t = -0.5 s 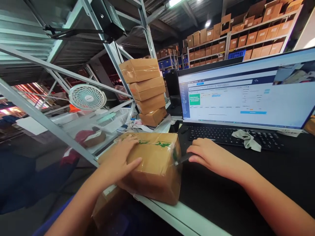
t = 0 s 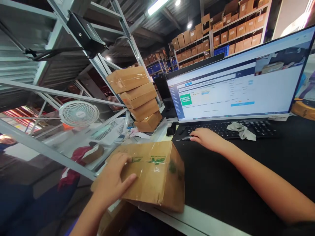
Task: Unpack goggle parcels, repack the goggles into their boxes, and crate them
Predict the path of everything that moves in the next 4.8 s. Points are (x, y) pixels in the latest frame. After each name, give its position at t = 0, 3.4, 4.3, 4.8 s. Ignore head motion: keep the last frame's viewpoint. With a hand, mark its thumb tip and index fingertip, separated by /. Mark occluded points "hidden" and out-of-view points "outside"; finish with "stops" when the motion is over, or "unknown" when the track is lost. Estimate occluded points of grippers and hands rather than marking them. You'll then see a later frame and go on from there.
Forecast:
taped brown cardboard box: (147, 174) (136, 195) (137, 183) (138, 176)
left hand: (135, 172)/(132, 162) (134, 165)/(139, 150) (122, 159)/(132, 160) (103, 162)/(123, 165)
right hand: (191, 136)/(192, 139) (153, 154)/(158, 148) unknown

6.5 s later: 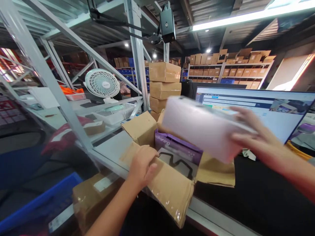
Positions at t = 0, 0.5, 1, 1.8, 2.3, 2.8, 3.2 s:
taped brown cardboard box: (172, 164) (178, 158) (173, 155) (165, 164) (164, 168) (161, 168) (166, 165)
silver goggle box: (204, 130) hidden hidden hidden (275, 180) stops
silver goggle box: (176, 164) (176, 164) (176, 164) (169, 155) (243, 129) hidden hidden
purple sock pouch: hidden (185, 142) (185, 142) (185, 142) (185, 142) (185, 142) (167, 150)
left hand: (156, 164)/(159, 159) (152, 156)/(151, 165) (177, 163)/(168, 176) (164, 172)/(157, 187) (147, 183)/(146, 193) (153, 184)/(149, 192) (169, 168)/(160, 184)

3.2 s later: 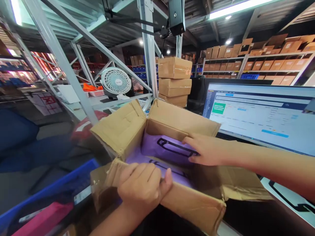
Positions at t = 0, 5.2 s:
taped brown cardboard box: (165, 164) (140, 127)
left hand: (167, 168)/(157, 182) (198, 163)/(190, 149)

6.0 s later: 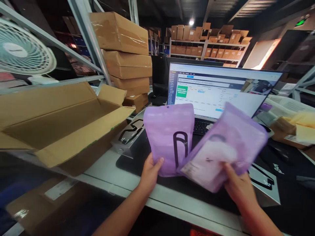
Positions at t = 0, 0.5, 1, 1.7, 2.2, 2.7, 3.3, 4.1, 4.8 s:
purple sock pouch: (224, 149) (195, 173) (189, 183) (190, 192) stops
purple sock pouch: (169, 139) (143, 150) (151, 154) (162, 158) (176, 144) (185, 150) (185, 147) (198, 156) (203, 153)
white and grey socks: hidden (143, 165) (145, 174) (159, 168) (171, 154) (171, 164) (167, 156) hidden hidden
left hand: (164, 156)/(161, 149) (157, 155)/(159, 169) (156, 157)/(162, 172) (171, 165)/(181, 183) (161, 173)/(157, 158) (155, 174)/(153, 160) (150, 158)/(145, 150) (208, 146)/(196, 157) (211, 136)/(201, 144)
right hand: (221, 162)/(218, 160) (199, 170)/(196, 168) (192, 170)/(204, 154) (177, 153)/(176, 150) (188, 146)/(188, 143) (211, 139)/(211, 131) (222, 144)/(218, 140) (202, 160)/(199, 148) (207, 154)/(208, 149)

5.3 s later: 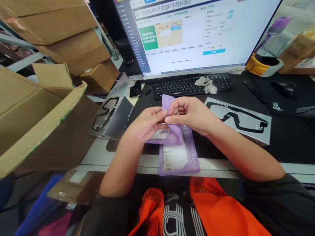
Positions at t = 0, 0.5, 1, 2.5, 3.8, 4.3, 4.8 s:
purple sock pouch: (167, 126) (162, 126) (158, 126) (164, 119) (163, 118) (165, 118) (172, 115)
left hand: (170, 110)/(171, 116) (169, 116)/(169, 117) (174, 120)/(168, 123) (149, 114)/(146, 112) (154, 115)/(151, 113) (153, 115)/(154, 111) (156, 113)/(154, 116)
right hand: (164, 126)/(171, 115) (162, 124)/(167, 114) (172, 124)/(173, 120) (191, 100)/(193, 100) (189, 91)/(184, 80) (188, 89)/(188, 91) (197, 91)/(201, 90)

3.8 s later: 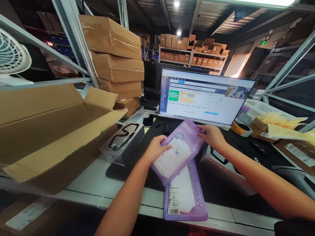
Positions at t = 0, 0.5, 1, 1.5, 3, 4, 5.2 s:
purple sock pouch: (177, 151) (179, 151) (189, 149) (204, 156) (207, 154) (192, 140) (164, 155)
white and grey socks: (173, 156) (175, 156) (175, 157) (189, 160) (205, 156) (230, 132) (223, 150)
left hand: (173, 147)/(169, 144) (174, 146)/(172, 143) (174, 145)/(170, 147) (186, 181)/(184, 141) (186, 160)/(188, 140) (178, 152)/(173, 130) unknown
right hand: (199, 134)/(195, 126) (198, 133)/(198, 134) (212, 136)/(212, 136) (233, 146)/(223, 140) (233, 162)/(232, 165) (262, 129)/(249, 129) (232, 146)/(232, 143)

